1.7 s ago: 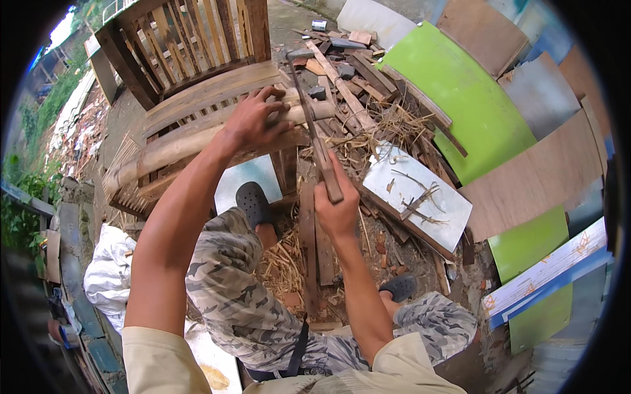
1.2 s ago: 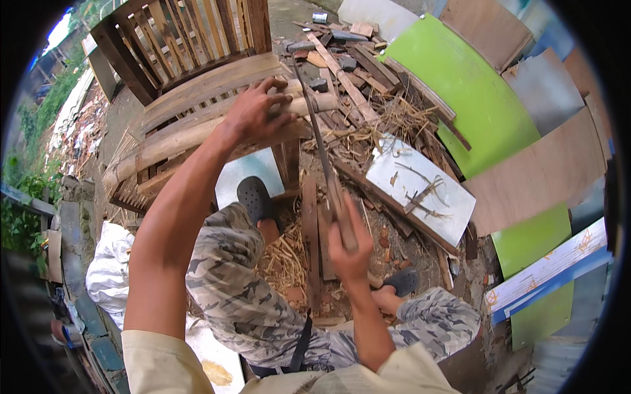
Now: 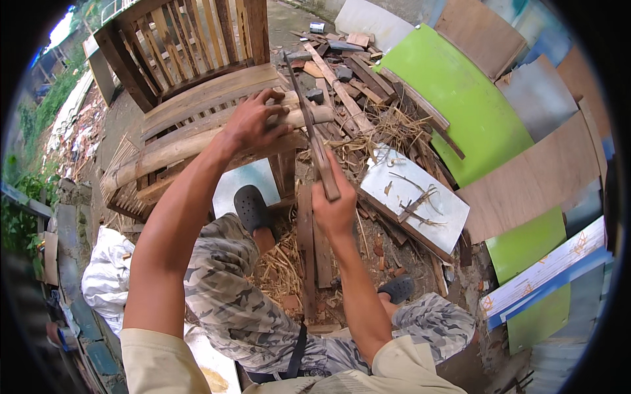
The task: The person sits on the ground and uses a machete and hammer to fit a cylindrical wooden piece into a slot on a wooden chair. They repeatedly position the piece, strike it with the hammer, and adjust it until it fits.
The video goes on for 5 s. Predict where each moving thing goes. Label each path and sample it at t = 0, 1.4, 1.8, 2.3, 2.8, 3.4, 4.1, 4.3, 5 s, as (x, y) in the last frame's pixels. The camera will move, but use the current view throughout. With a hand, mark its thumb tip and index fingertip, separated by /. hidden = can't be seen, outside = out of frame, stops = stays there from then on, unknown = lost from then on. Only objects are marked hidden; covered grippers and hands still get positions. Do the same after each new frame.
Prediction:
hand saw with wooden handle: (313, 136) (316, 201) (314, 168) (315, 224) (376, 226) (387, 256) (425, 238) (412, 236) (416, 254)
half-round bamboo piece: (202, 142) (193, 146) (198, 146) (193, 147) (192, 142) (198, 139) (359, 188) (350, 216) (341, 233)
left hand: (288, 128)/(284, 114) (277, 130)/(272, 115) (278, 130)/(274, 116) (278, 131)/(273, 116) (276, 133)/(272, 107) (281, 136)/(267, 97) (439, 138)/(415, 121) (390, 147)/(374, 138) (364, 176)/(336, 154)
right hand: (321, 185)/(329, 151) (331, 258)/(341, 227) (325, 224)/(334, 191) (327, 263)/(333, 233) (377, 256)/(380, 226) (374, 275)/(377, 251) (395, 244)/(400, 234) (400, 236)/(405, 233) (354, 214)/(354, 200)

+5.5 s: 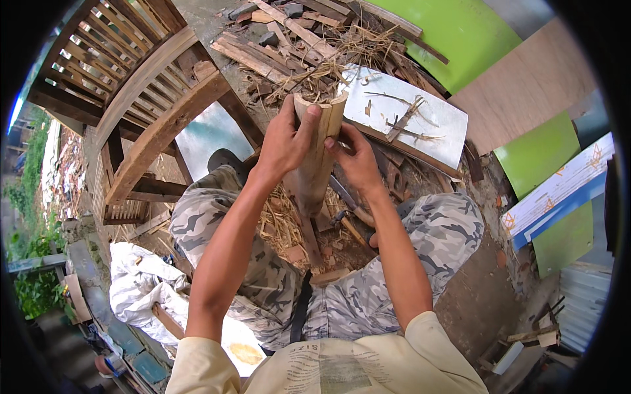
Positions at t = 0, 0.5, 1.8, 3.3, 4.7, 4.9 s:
half-round bamboo piece: (315, 156) (313, 164) (289, 157) (284, 110) stops
machete with wooden handle: (348, 200) (348, 200) (343, 195) (332, 160) (321, 172) (317, 160)
left hand: (317, 107)/(305, 101) (326, 126)/(311, 111) (279, 112)/(270, 101) (275, 66)/(270, 55) (293, 66)/(287, 55) (298, 63)/(288, 55)
right hand: (323, 142)/(328, 126) (315, 150)/(324, 128) (358, 212)/(369, 202) (361, 218)/(367, 209) (324, 223)/(334, 227) (317, 203)/(332, 208)

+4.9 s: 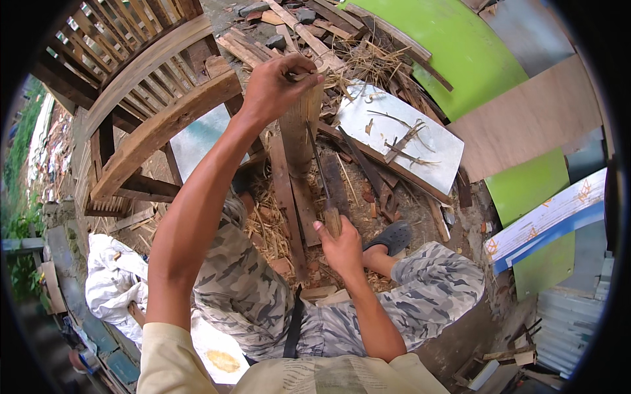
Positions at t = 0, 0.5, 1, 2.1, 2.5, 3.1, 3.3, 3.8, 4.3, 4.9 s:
half-round bamboo piece: (298, 126) (291, 126) (289, 127) (288, 127) (276, 124) (286, 133) (284, 132) (288, 134) (282, 132) (299, 140)
machete with wooden handle: (322, 179) (316, 175) (316, 175) (313, 187) (307, 186) (325, 190) (321, 200) (330, 191) (360, 182) (366, 164)
narrow split bamboo strip: hidden hidden (313, 107) (313, 119) (322, 97) (316, 107) (314, 110) (366, 126) (383, 146) (383, 146)
left hand: (319, 76)/(308, 66) (311, 83)/(301, 66) (315, 85)/(310, 70) (319, 88)/(312, 75) (297, 84)/(292, 71) (310, 90)/(308, 64) (305, 90)/(301, 62) (302, 87)/(297, 65) (297, 73)/(289, 61) (304, 91)/(300, 76)
right hand: (316, 222)/(329, 228) (308, 222)/(316, 231) (312, 224)/(318, 232) (313, 216)/(318, 221) (297, 220)/(301, 225) (321, 212)/(326, 215) (319, 222)/(320, 226) (330, 220)/(331, 222) (366, 207)/(376, 205) (382, 199)/(394, 195)

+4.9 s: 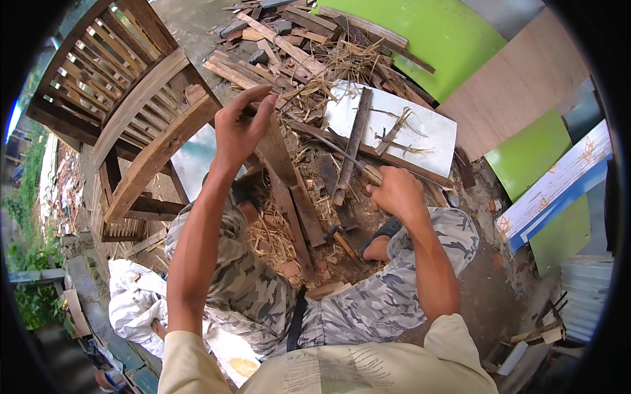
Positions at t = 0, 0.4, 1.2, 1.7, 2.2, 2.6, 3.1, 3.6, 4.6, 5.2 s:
half-round bamboo piece: (273, 146) (263, 167) (255, 205) (258, 220) (253, 206) (274, 171) (293, 159) (307, 164) (301, 152) (297, 159)
machete with wooden handle: (347, 158) (342, 128) (335, 147) (335, 160) (334, 160) (336, 148) (322, 101) (343, 67) (363, 61) (303, 107)
left hand: (269, 101)/(265, 88) (237, 140)/(220, 102) (216, 219)/(205, 172) (226, 249)/(211, 202) (215, 220)/(207, 181) (246, 156)/(247, 133) (275, 143)/(265, 126) (305, 144)/(303, 137) (297, 150)/(281, 140) (289, 157)/(274, 143)
right hand: (367, 189)/(381, 183) (368, 166)/(380, 164) (361, 179)/(372, 174) (372, 188)/(373, 184) (373, 189)/(375, 185) (364, 182)/(375, 178) (330, 148)/(344, 146) (330, 135)/(334, 142) (341, 165)/(346, 156) (321, 204)/(329, 185)

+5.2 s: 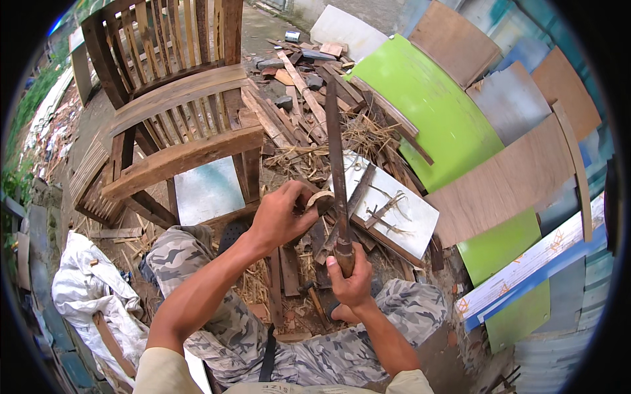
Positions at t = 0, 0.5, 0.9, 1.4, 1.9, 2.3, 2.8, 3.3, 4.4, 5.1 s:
half-round bamboo piece: (319, 215) (320, 219) (324, 223) (322, 220) (320, 220) (317, 219) (317, 211) (298, 201) (202, 143) (204, 138)
machete with wooden handle: (337, 172) (325, 180) (343, 169) (333, 176) (333, 173) (326, 176) (356, 173) (375, 169) (374, 167) (367, 157)
left hand: (312, 210)/(305, 194) (313, 213)/(308, 197) (314, 216)/(311, 199) (315, 215)/(313, 199) (315, 214)/(314, 199) (315, 213)/(315, 197) (312, 202)/(306, 186) (291, 184)/(289, 172) (104, 196)/(108, 174) (120, 180)/(109, 150)
right hand: (328, 258)/(337, 244) (326, 256)/(334, 244) (330, 257)/(341, 246) (328, 255)/(336, 244) (328, 255)/(338, 244) (325, 250)/(335, 238) (340, 245)/(345, 237) (357, 222)/(360, 221) (358, 217)/(360, 215) (355, 214)/(356, 213)

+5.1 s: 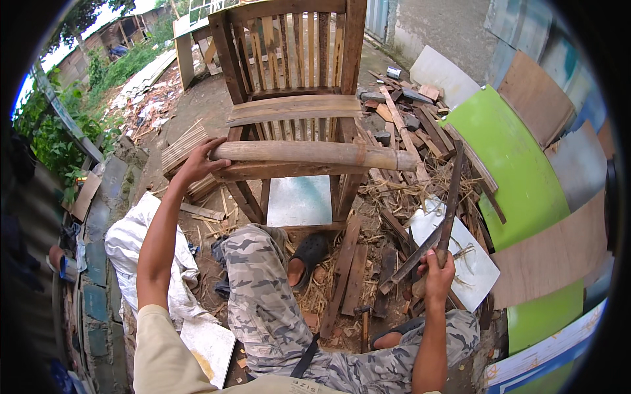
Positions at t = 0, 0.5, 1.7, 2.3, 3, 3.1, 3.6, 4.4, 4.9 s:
half-round bamboo piece: (315, 153) (313, 153) (309, 151) (308, 152) (320, 150) (312, 147) (324, 148) stops
machete with wooden handle: (452, 202) (448, 201) (432, 124) (436, 125) (431, 123) (425, 121) (435, 172) (370, 294) (365, 301)
left hand: (230, 165)/(224, 137) (240, 163)/(216, 144) (227, 154)/(215, 151) (229, 156)/(222, 158) (232, 152)/(233, 130) (248, 157)/(261, 147) (330, 146)/(313, 130) (372, 162)/(351, 134) (363, 161)/(352, 135)
right hand: (431, 250)/(431, 250) (429, 248)/(428, 247) (407, 154)/(418, 154) (408, 151)/(418, 154) (407, 153)/(417, 156) (404, 150)/(413, 154) (418, 200)/(423, 206) (369, 317)/(379, 315) (413, 300)/(419, 302)

